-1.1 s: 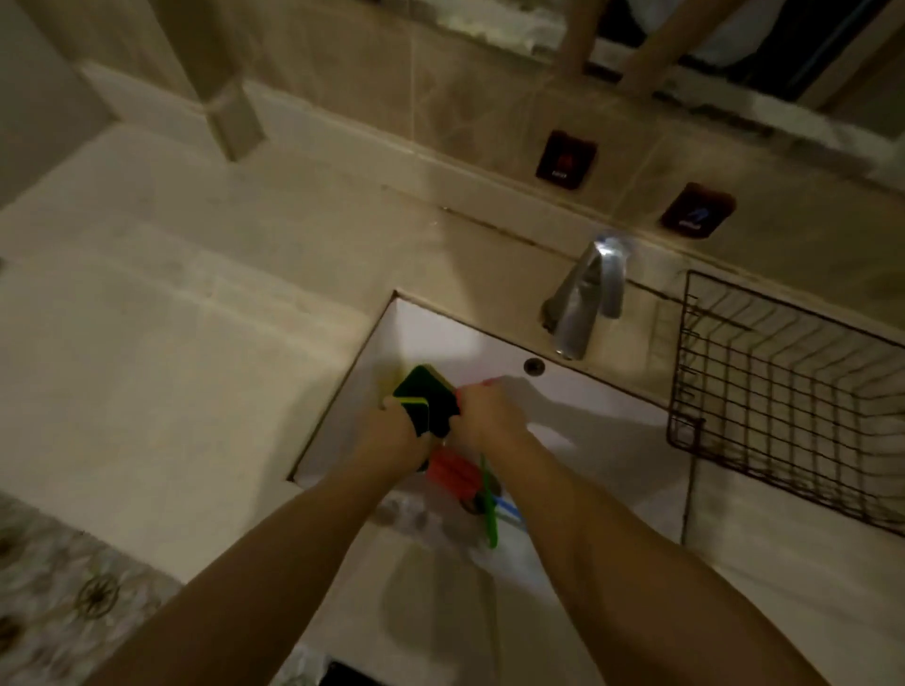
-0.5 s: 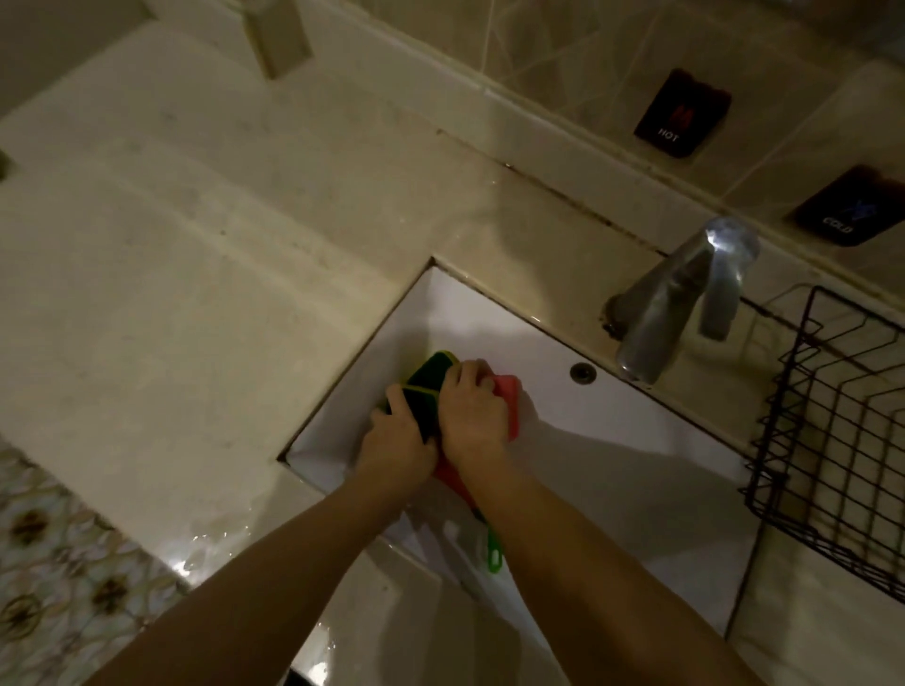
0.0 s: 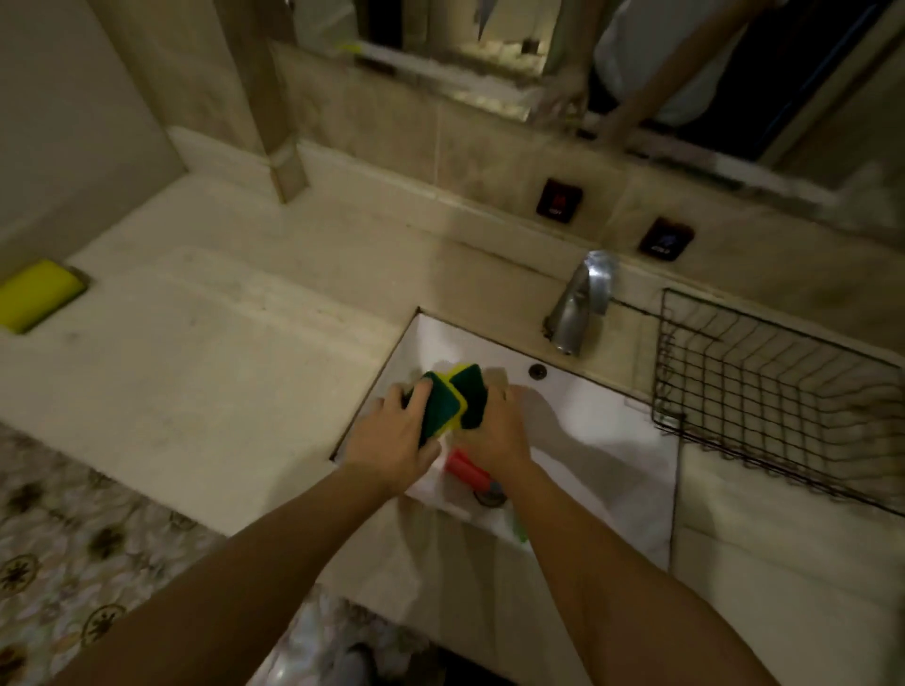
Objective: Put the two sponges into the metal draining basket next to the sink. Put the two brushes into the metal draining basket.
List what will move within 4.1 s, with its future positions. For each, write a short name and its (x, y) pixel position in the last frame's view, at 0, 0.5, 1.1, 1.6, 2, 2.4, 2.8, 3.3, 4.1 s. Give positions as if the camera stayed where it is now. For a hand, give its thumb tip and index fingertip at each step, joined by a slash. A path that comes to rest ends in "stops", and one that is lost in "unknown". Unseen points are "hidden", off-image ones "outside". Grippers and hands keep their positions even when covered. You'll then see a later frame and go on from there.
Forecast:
green and yellow sponge: (436, 405) (511, 412) (759, 397) (719, 364) (709, 354) (702, 363) stops
green and yellow sponge: (468, 393) (579, 448) (808, 448) (782, 415) (758, 382) (697, 346) (697, 341) (709, 344) (709, 344)
red sponge brush with green handle: (518, 523) (518, 523) (518, 523) (518, 523) (518, 523) (518, 523) (518, 523) (518, 523) (520, 455)
red sponge brush with blue handle: (484, 482) (484, 482) (484, 482) (484, 482) (484, 482) (484, 482) (484, 482) (484, 482) (519, 474)
left hand: (439, 438)/(425, 379) (488, 447)/(521, 373) (727, 425)/(777, 372) (693, 390)/(724, 348) (692, 382)/(709, 340) (674, 375)/(677, 366) (642, 389)/(651, 366) (524, 479)/(518, 495) (532, 497)/(533, 496)
right hand: (455, 422)/(473, 392) (599, 501)/(603, 434) (840, 490)/(845, 423) (802, 431)/(802, 398) (782, 403)/(778, 363) (736, 368)/(718, 321) (726, 364)/(717, 319) (569, 486)/(559, 482) (564, 506)/(563, 504)

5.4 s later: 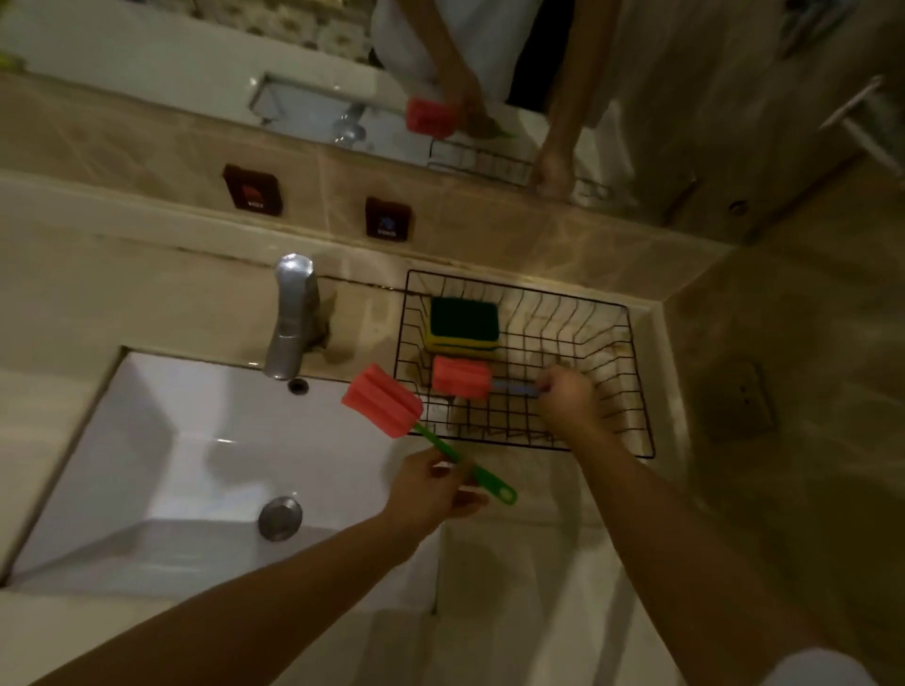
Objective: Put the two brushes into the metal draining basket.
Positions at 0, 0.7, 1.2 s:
red sponge brush with green handle: (427, 433) (489, 424) (496, 405)
left hand: (468, 462)/(473, 466) (527, 434)/(538, 445) (542, 405)/(550, 408)
right hand: (546, 396)/(537, 390) (534, 373)/(531, 363) (562, 367)/(558, 365)

